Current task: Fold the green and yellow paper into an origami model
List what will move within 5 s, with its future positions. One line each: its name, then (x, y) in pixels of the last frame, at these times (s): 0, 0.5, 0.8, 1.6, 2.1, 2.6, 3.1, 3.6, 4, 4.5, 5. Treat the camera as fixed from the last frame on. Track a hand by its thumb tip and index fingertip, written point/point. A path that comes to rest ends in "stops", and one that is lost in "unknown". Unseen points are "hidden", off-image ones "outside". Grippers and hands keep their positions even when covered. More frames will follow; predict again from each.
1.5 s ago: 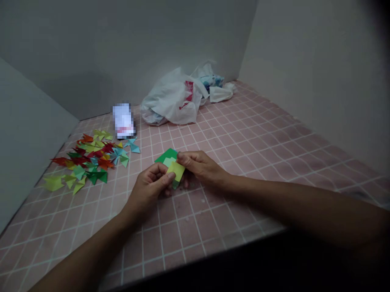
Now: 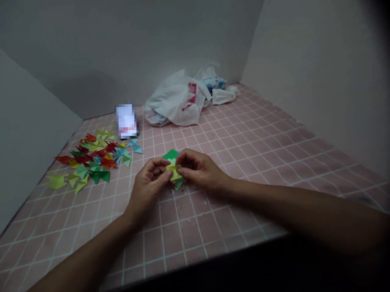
right hand: (175, 172)/(178, 168) (177, 172)/(177, 170) (176, 173)/(178, 171) (177, 176)/(177, 176) (173, 169)/(179, 176) (174, 171)/(181, 177) (174, 169)/(183, 174) (172, 173)/(181, 178) stops

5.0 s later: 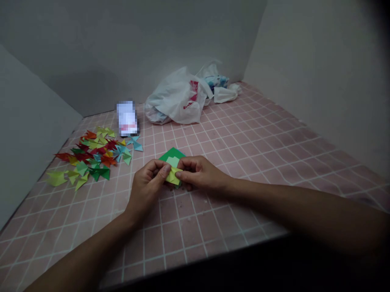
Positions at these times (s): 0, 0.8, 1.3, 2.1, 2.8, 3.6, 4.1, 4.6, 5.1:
yellow folded origami paper: (173, 176) (174, 177) (173, 170) (174, 167) (172, 166) (174, 172) stops
left hand: (173, 166)/(171, 172) (173, 167)/(171, 175) (171, 165)/(174, 173) (175, 166)/(173, 174) (178, 172)/(174, 175) (181, 178)/(175, 180) (179, 174)/(172, 171) (175, 171)/(172, 164) (172, 170)/(170, 168)
right hand: (173, 175)/(184, 178) (173, 171)/(180, 179) (174, 167)/(182, 175) (175, 164)/(183, 173) (175, 167)/(179, 173) (176, 171)/(180, 171) (178, 169)/(182, 168) (177, 167)/(181, 170) (176, 168)/(180, 171)

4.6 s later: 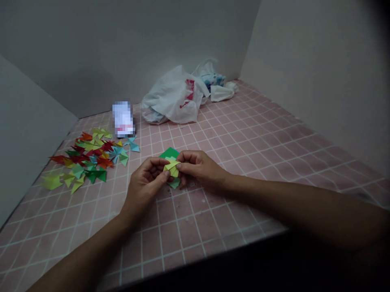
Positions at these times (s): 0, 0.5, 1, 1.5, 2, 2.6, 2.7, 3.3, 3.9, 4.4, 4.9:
left hand: (172, 171)/(168, 165) (169, 170)/(166, 168) (169, 172)/(167, 171) (170, 172)/(167, 171) (170, 175)/(167, 175) (171, 172)/(165, 166) (168, 169)/(166, 165) (169, 168)/(166, 164) (171, 168)/(169, 176) stops

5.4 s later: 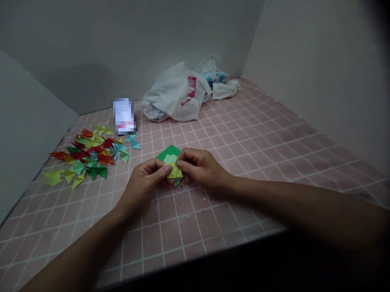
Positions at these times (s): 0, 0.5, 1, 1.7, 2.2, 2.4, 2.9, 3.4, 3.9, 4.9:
yellow folded origami paper: (175, 170) (173, 170) (174, 168) (175, 174) (174, 174) (173, 167) (170, 164) (170, 174) (169, 163) (172, 169)
left hand: (173, 167)/(169, 173) (177, 169)/(172, 178) (174, 167)/(173, 176) (178, 173)/(173, 181) (171, 165)/(170, 182) (169, 163)/(171, 178) (165, 161)/(168, 173) (170, 165)/(167, 178) (162, 159)/(164, 167) (171, 166)/(167, 164)
right hand: (175, 164)/(181, 171) (175, 165)/(181, 171) (175, 161)/(182, 170) (169, 168)/(181, 175) (171, 166)/(180, 177) (173, 163)/(181, 173) (173, 164)/(180, 173) (170, 171)/(179, 179) (173, 163)/(181, 170) (172, 166)/(178, 163)

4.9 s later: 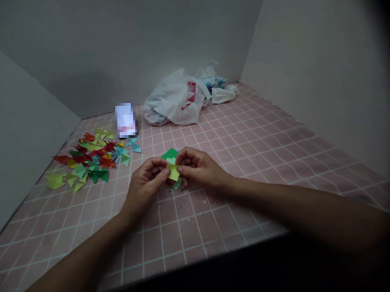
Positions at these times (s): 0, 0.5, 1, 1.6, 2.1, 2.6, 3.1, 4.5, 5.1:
right hand: (173, 169)/(178, 166) (177, 172)/(177, 167) (178, 173)/(176, 172) (173, 175)/(176, 176) (173, 174)/(175, 177) (174, 172)/(176, 176) (174, 173)/(177, 177) (173, 166)/(179, 173) (175, 167)/(178, 174)

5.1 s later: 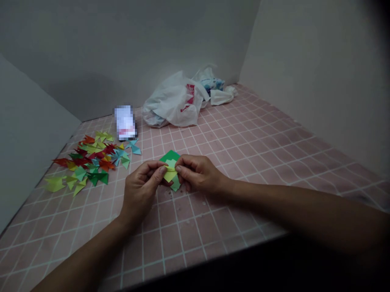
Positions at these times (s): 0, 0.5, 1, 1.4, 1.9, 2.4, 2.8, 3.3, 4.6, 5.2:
left hand: (167, 168)/(166, 167) (168, 171)/(166, 169) (171, 171)/(169, 169) (174, 174)/(172, 174) (171, 171)/(170, 177) (173, 173)/(171, 177) (167, 167)/(169, 177) (169, 169)/(170, 175) (170, 169)/(169, 171) (170, 173)/(169, 172)

